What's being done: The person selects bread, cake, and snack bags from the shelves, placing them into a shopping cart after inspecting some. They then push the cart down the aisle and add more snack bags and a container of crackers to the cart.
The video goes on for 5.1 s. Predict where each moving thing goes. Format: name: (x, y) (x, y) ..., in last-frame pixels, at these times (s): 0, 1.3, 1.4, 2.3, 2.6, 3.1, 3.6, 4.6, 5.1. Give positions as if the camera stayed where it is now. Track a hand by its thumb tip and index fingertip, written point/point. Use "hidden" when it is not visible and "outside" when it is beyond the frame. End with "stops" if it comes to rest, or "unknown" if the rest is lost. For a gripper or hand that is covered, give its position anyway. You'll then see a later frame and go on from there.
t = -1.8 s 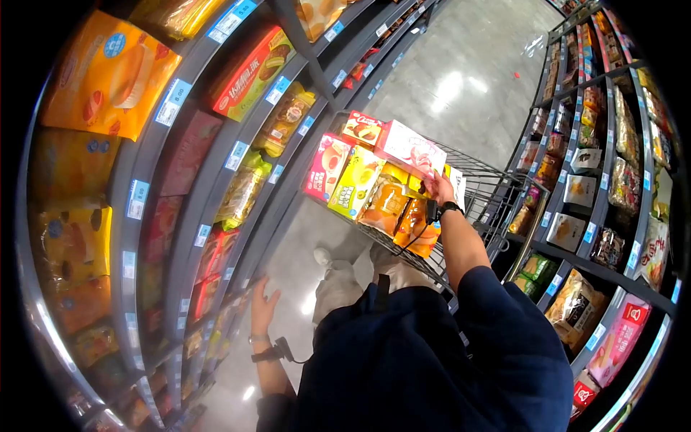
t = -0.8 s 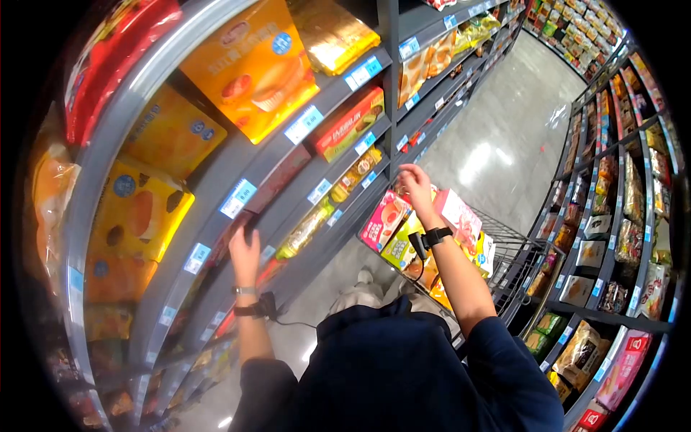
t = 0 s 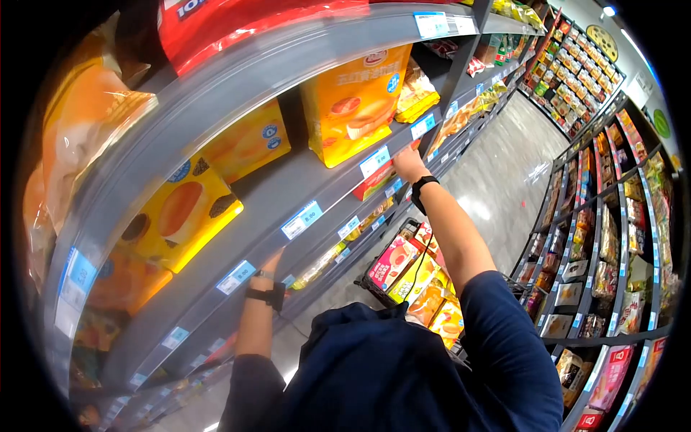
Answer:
wire shopping cart: (421, 286) (421, 286) (421, 286) (421, 286) (421, 286) (421, 286) (489, 296) (483, 265) (493, 241)
pink cake box: hidden (426, 298) (431, 303) (417, 315) (425, 317) (427, 298) (433, 300) (505, 240) (505, 240)
red and green cake box: (383, 173) (486, 312) (483, 318) (465, 302) (465, 304) (520, 258) stops
left hand: (280, 228)/(273, 219) (425, 287)/(424, 270) (434, 289)/(431, 278) (432, 318)/(450, 301) (442, 322)/(458, 309) (444, 295)/(458, 285) (436, 296)/(448, 282) (362, 254)/(358, 242) (337, 160)/(306, 130)
right hand: (398, 159)/(393, 147) (501, 309)/(512, 312) (500, 314)/(505, 320) (492, 308)/(496, 305) (492, 321)/(494, 316) (492, 323)/(491, 320) (525, 330)/(539, 321) (543, 305)/(549, 303) (483, 186)/(480, 170)

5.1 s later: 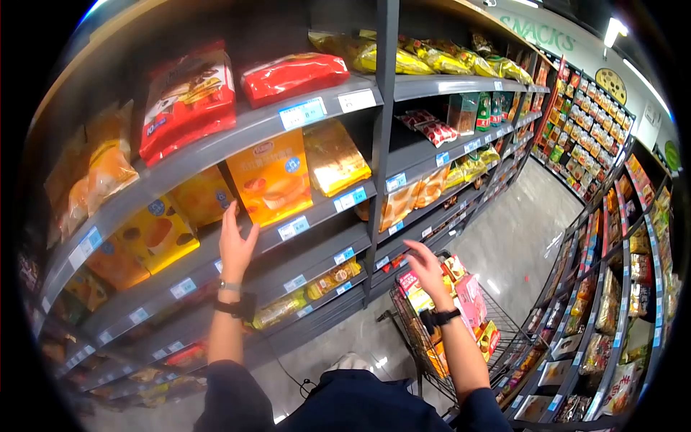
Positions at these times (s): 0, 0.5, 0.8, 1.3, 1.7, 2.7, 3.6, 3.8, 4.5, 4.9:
wire shopping cart: (459, 324) (459, 324) (459, 324) (459, 324) (459, 324) (459, 324) (512, 301) (513, 299) (515, 297) (517, 289)
orange cake bag: (271, 177) (275, 178) (273, 181) (295, 224) (386, 249) (518, 280) (512, 273) stops
yellow bread bag: (335, 158) (334, 166) (328, 165) (326, 176) (444, 225) (512, 321) (521, 300) stops
left hand: (257, 222)/(238, 199) (258, 209)/(235, 190) (258, 208)/(244, 197) (263, 221)/(255, 207) (368, 248)/(364, 232) (499, 277)/(500, 276) (470, 285)/(471, 285) (494, 267)/(496, 266) (510, 249)/(510, 246) (500, 241)/(502, 240)
right hand: (408, 255)/(408, 240) (335, 161)/(346, 147) (328, 153)/(334, 145) (343, 203)/(344, 184) (450, 246)/(452, 239) (505, 328)/(503, 330) (537, 342)/(546, 338) (538, 337)/(549, 332) (541, 332)/(546, 328) (538, 329)/(547, 327)

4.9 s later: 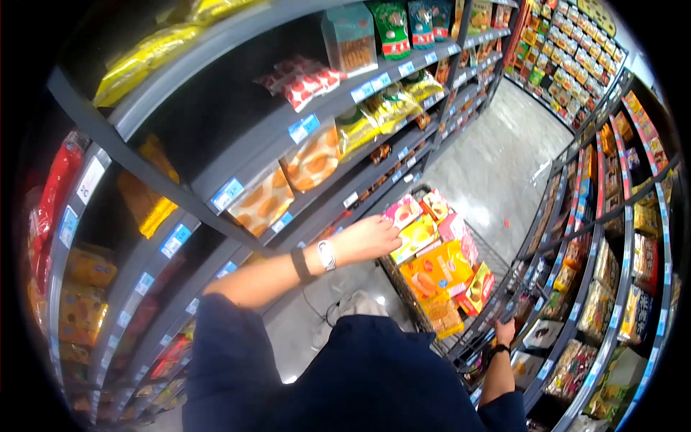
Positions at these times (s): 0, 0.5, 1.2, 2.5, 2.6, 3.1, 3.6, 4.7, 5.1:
wire shopping cart: (459, 275) (447, 265) (454, 230) stops
yellow snack bag with cartoon face: (221, 9) (221, 9) (221, 9) outside outside (255, 70) (448, 122) (489, 207) (473, 227)
left hand: (386, 241)/(389, 240) (350, 243)/(353, 239) (163, 86)/(149, 57) (120, 46)/(115, 50) (112, 43)/(113, 44) (283, 120)/(227, 99) (424, 162)/(401, 134) (377, 243)/(376, 225) (300, 175)/(296, 158)
right hand: (497, 317)/(511, 313) (505, 295)/(512, 295) (451, 149)/(455, 131) outside outside (366, 87)/(360, 60) (460, 150)/(451, 136) (459, 238)/(475, 218) (441, 175)/(442, 167)

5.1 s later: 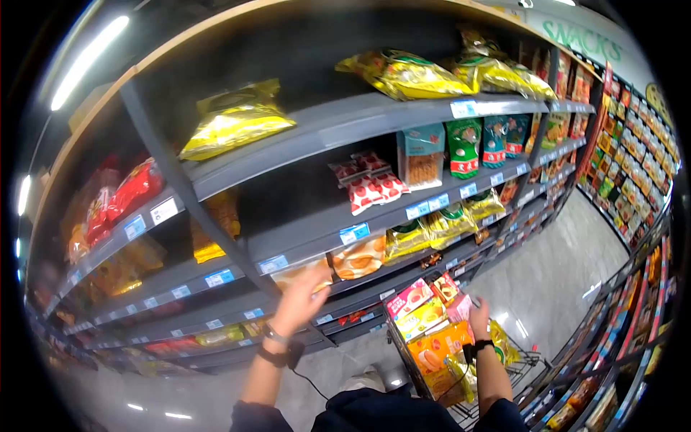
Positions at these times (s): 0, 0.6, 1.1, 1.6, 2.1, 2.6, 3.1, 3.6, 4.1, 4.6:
wire shopping cart: (453, 351) (453, 351) (453, 351) (453, 351) (453, 351) (453, 351) (453, 351) (453, 351) (477, 335) (479, 333)
yellow snack bag with cartoon face: (235, 124) (239, 119) (245, 107) (323, 111) (445, 255) (466, 373) (466, 383) (466, 380) (549, 322) (549, 322)
left hand: (328, 286)/(330, 270) (221, 141)/(203, 129) (220, 146)/(210, 130) (248, 170)/(259, 140) (421, 283)/(420, 257) (439, 370)/(451, 351) (455, 379)/(453, 364) (450, 365)/(444, 356) (403, 336)/(404, 328) (421, 333)/(419, 327)
right hand: (472, 303)/(475, 295) (258, 94)/(272, 95) (257, 96)/(257, 94) (367, 161)/(369, 124) (483, 278)/(490, 259) (471, 383)/(478, 377) (472, 384)/(471, 387) (474, 385)/(476, 386) (506, 414)/(520, 413) (512, 418)/(523, 417)

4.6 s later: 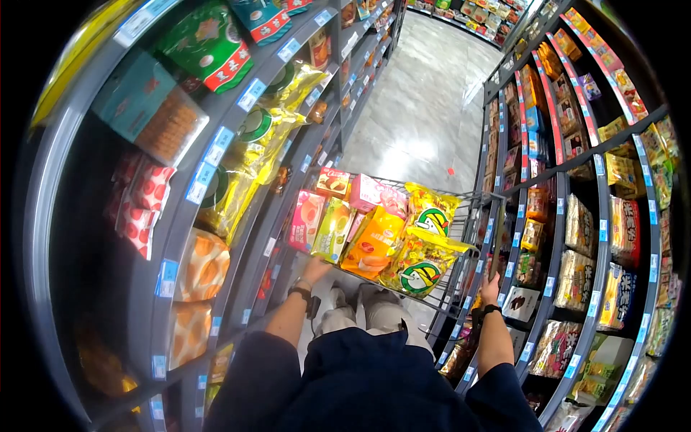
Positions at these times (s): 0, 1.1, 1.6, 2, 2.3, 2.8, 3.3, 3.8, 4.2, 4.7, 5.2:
wire shopping cart: (389, 240) (423, 169) (428, 164) (414, 123) stops
teal cracker pouch: (151, 106) (151, 106) (151, 106) (151, 106) (151, 106) (159, 115) (169, 108) (129, 181) (147, 143) (163, 110) (160, 109)
left hand: (331, 263)/(325, 256) (377, 198)/(371, 185) (336, 180)/(329, 167) (200, 124)/(193, 105) (88, 81)/(90, 58) (151, 134)/(118, 143) (172, 127)/(141, 129) (126, 204)/(108, 208) (146, 155)/(121, 166) (166, 144)/(137, 146) (231, 222)/(231, 216)
right hand: (486, 273)/(495, 265) (509, 196)/(510, 199) (515, 184)/(522, 178) (448, 77)/(456, 60) outside (229, 52)/(235, 40) (227, 65)/(236, 42) (230, 66)/(239, 36) (231, 69)/(238, 40) (231, 75)/(241, 37) (258, 72)/(262, 52)

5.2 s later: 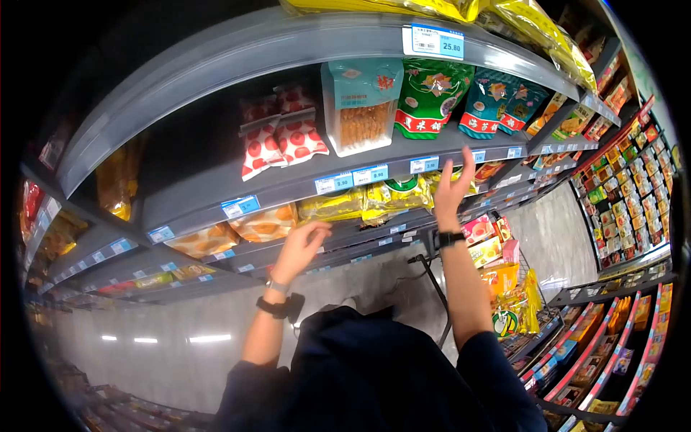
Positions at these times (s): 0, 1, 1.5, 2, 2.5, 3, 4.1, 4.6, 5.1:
yellow snack bag with cartoon face: (397, 194) (401, 197) (410, 222) (444, 264) (530, 254) (486, 244) (500, 235) stops
left hand: (324, 230)/(328, 225) (347, 224)/(348, 215) (385, 223)/(378, 210) (430, 265)/(433, 250) (511, 253)/(517, 227) (414, 255)/(410, 241) (432, 237)/(433, 229) (413, 246)/(410, 239) (419, 230)/(419, 216)
right hand: (446, 158)/(462, 146) (420, 191)/(419, 189) (437, 239)/(434, 225) (461, 284)/(462, 274) (526, 264)/(523, 260) (489, 248)/(491, 254) (514, 254)/(518, 253) (499, 256)/(496, 252) (501, 271)/(497, 269)

